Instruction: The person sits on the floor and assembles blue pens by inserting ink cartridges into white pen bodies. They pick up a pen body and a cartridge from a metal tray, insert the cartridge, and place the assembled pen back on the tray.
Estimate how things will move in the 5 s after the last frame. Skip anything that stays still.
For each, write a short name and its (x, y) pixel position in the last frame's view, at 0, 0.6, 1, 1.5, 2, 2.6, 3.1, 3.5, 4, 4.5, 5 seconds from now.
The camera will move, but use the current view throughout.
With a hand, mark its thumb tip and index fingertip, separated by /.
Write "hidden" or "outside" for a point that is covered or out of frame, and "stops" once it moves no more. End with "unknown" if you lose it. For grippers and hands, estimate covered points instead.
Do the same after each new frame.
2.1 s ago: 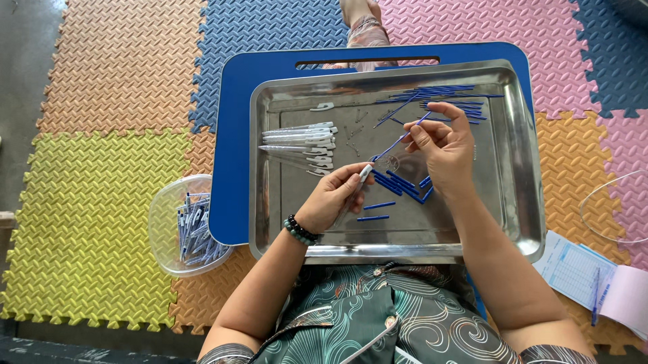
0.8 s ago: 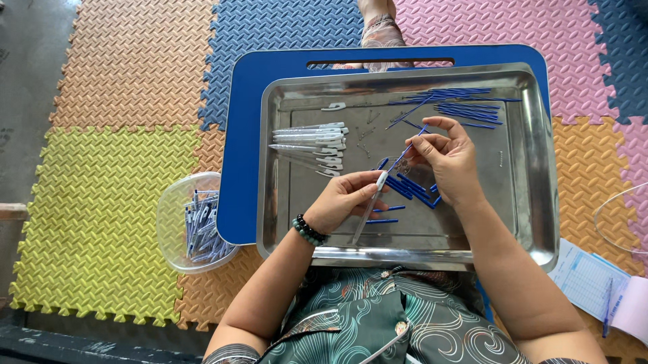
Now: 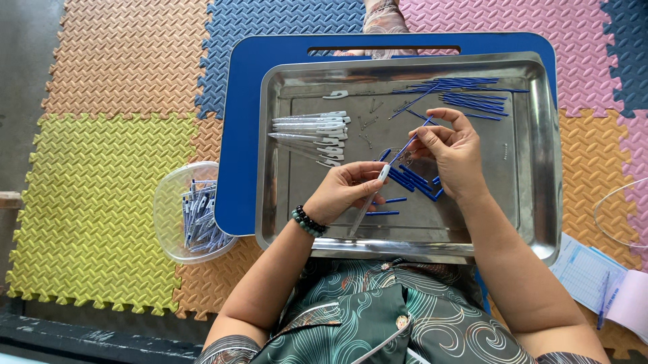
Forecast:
white and clear pen body: (370, 200) (372, 198) (368, 192) (357, 178) (357, 178) (355, 178) (349, 174) (348, 174) (350, 176) (361, 191) (363, 192)
thin blue ink cartridge: (407, 145) (381, 181) hidden hidden hidden hidden hidden hidden hidden hidden hidden
left hand: (382, 184)/(386, 166) (381, 183)/(389, 167) (371, 173)/(381, 148) (352, 158)/(359, 137) (351, 158)/(356, 135) (347, 156)/(350, 133) (340, 154)/(342, 130) (340, 154)/(342, 132) (343, 155)/(346, 135) (373, 179)/(377, 166) (374, 180)/(379, 168)
right hand: (421, 128)/(428, 113) (393, 155)/(389, 153) (500, 147)/(510, 142) (454, 151)/(448, 138) (413, 154)/(411, 147) (410, 146)/(409, 141) (415, 140)/(414, 138) (450, 127)/(453, 123) (446, 135)/(449, 132) stops

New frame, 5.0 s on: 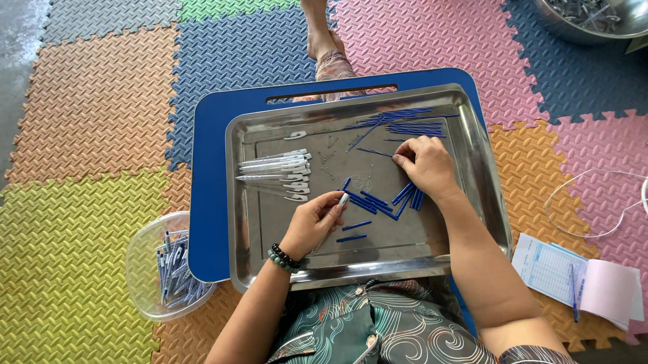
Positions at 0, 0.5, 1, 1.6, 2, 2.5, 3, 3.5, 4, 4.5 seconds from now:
white and clear pen body: (331, 219) (332, 219) (332, 221) (332, 219) (327, 216) (316, 204) stops
thin blue ink cartridge: (381, 154) (382, 153) (383, 154) (379, 153) (379, 153) (381, 147) (368, 150) (367, 152) (365, 162) (364, 169)
left hand: (339, 207)/(343, 195) (339, 208)/(343, 195) (340, 209)/(344, 195) (339, 206)/(343, 193) (331, 199)/(335, 184) (303, 186)/(307, 171) stops
right hand: (396, 159)/(399, 156) (396, 160)/(399, 156) (397, 160)/(400, 157) (397, 159)/(401, 155) (397, 158)/(401, 155) (395, 151)/(398, 150) (388, 150)/(391, 147) (387, 150)/(392, 147) (384, 160)/(390, 150) (358, 225)/(361, 215)

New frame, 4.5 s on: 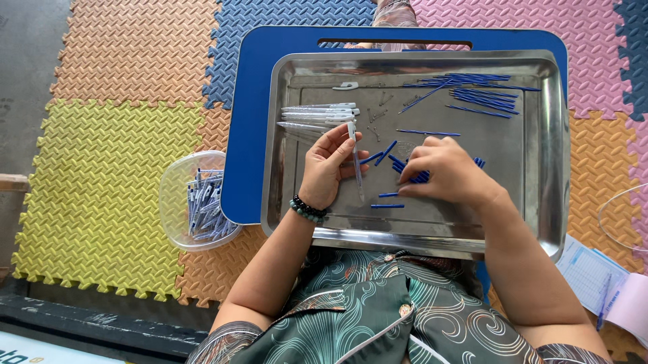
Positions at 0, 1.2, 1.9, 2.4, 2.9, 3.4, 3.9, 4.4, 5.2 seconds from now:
white and clear pen body: (356, 162) (359, 170) (364, 176) (369, 178) (370, 177) (377, 171) (380, 171) (380, 170) (199, 194)
short blue plastic tube: (394, 194) (401, 194) (399, 153) (398, 161) (403, 158) hidden hidden hidden hidden
left hand: (350, 141)/(350, 126) (365, 150)/(371, 137) (375, 167)/(385, 154) (380, 173)/(391, 162) (381, 171)/(393, 162) (378, 173)/(388, 163) (381, 172)/(390, 162) (380, 174)/(389, 164) (203, 206)/(206, 198)
right hand: (398, 192)/(404, 183) (403, 196)/(409, 191) (407, 151)/(405, 148) (399, 159)/(398, 149) (409, 153)/(410, 149) (415, 143)/(414, 145) (415, 141)/(415, 148) (417, 140)/(414, 147) (452, 151)/(453, 149)

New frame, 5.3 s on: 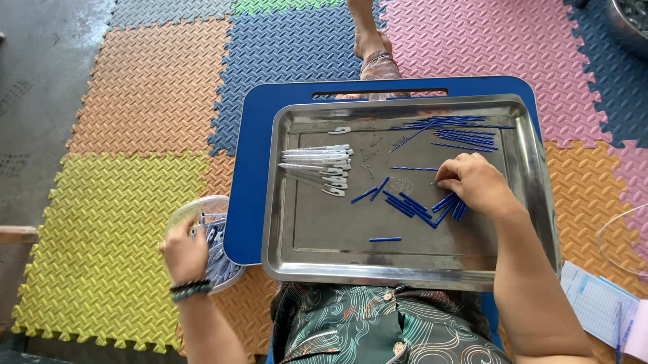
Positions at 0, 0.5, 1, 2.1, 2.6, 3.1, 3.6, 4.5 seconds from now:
white and clear pen body: hidden (316, 174) (367, 198) (358, 196) (359, 199) (366, 211) (371, 208) (352, 190)
thin blue ink cartridge: (419, 169) (419, 169) (419, 169) (416, 166) (411, 170) (401, 175) (387, 181) hidden
left hand: (201, 229)/(198, 222) (312, 175)/(315, 168) (367, 200)/(373, 191) (359, 200)/(364, 192) (361, 202)/(366, 193) (371, 217)/(376, 206) (370, 216)/(378, 201) (350, 195)/(354, 175)
right hand: (439, 184)/(441, 182) (426, 171)/(428, 165) (404, 174)/(405, 170) (425, 169)/(425, 167) (424, 168)/(421, 167) (408, 162)/(408, 153) (403, 164)/(408, 158) (399, 169)/(396, 160)

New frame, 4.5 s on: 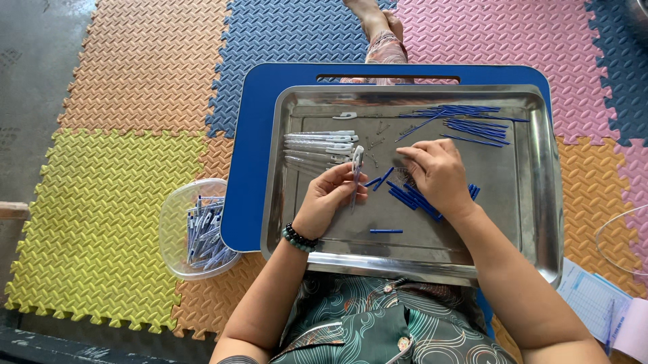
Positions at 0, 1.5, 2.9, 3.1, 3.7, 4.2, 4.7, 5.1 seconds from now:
white and clear pen body: (355, 179) (353, 181) (360, 191) (361, 191) (364, 191) (366, 189) (366, 189) (234, 171)
short blue plastic tube: (384, 179) (384, 179) (398, 173) (398, 172) (395, 177) hidden hidden hidden
left hand: (353, 185)/(358, 164) (354, 184)/(355, 164) (366, 192)/(371, 182) (366, 192)/(372, 182) (367, 193)/(373, 181) (365, 192)/(370, 185) (366, 194)/(371, 186) (233, 175)/(236, 169)
right hand: (404, 158)/(402, 149) (415, 162)/(417, 156) (403, 172)/(406, 165) (401, 172)/(406, 163) (392, 175)/(393, 169) (402, 173)/(400, 170) (401, 171)/(399, 171) (393, 173)/(393, 168)

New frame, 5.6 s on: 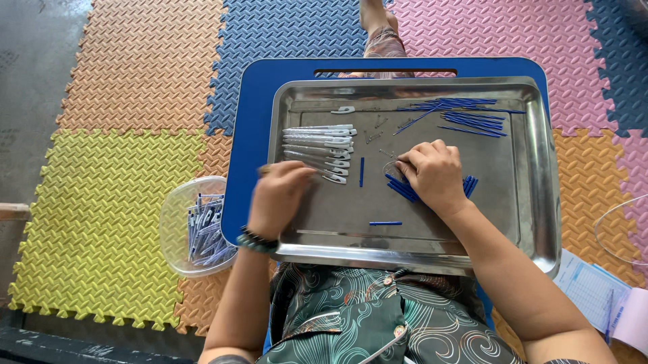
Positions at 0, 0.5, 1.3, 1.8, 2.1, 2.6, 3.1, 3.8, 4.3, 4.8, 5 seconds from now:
white and clear pen body: (317, 173) (356, 178) (365, 190) (360, 179) (360, 184) (362, 190) (364, 193) (360, 194) (348, 178) (347, 178) (354, 180)
thin blue ink cartridge: (469, 131) (469, 131) (469, 131) (466, 134) (412, 152) (410, 157) hidden hidden hidden hidden hidden
short blue plastic tube: (361, 172) (361, 172) (361, 172) (361, 172) (361, 172) (361, 172) (361, 172) (361, 172) (361, 172) (382, 157) (397, 152)
left hand: (306, 178)/(313, 173) (360, 176)/(362, 169) (366, 182)/(372, 176) (360, 177)/(366, 161) (365, 183)/(369, 160) (369, 189)/(377, 171) (371, 191)/(380, 175) (362, 190)/(366, 158) (345, 169)/(344, 147) (351, 171)/(354, 157) (363, 179)/(369, 164)
right hand: (400, 163)/(403, 159) (406, 153)/(406, 150) (391, 172)/(388, 169) (469, 137)/(473, 134) (416, 151)/(415, 150) (410, 154)/(407, 153) (390, 171)/(378, 164) (406, 127)/(404, 121) (399, 151)/(398, 147) (386, 156)/(384, 155) (399, 155)/(400, 152)

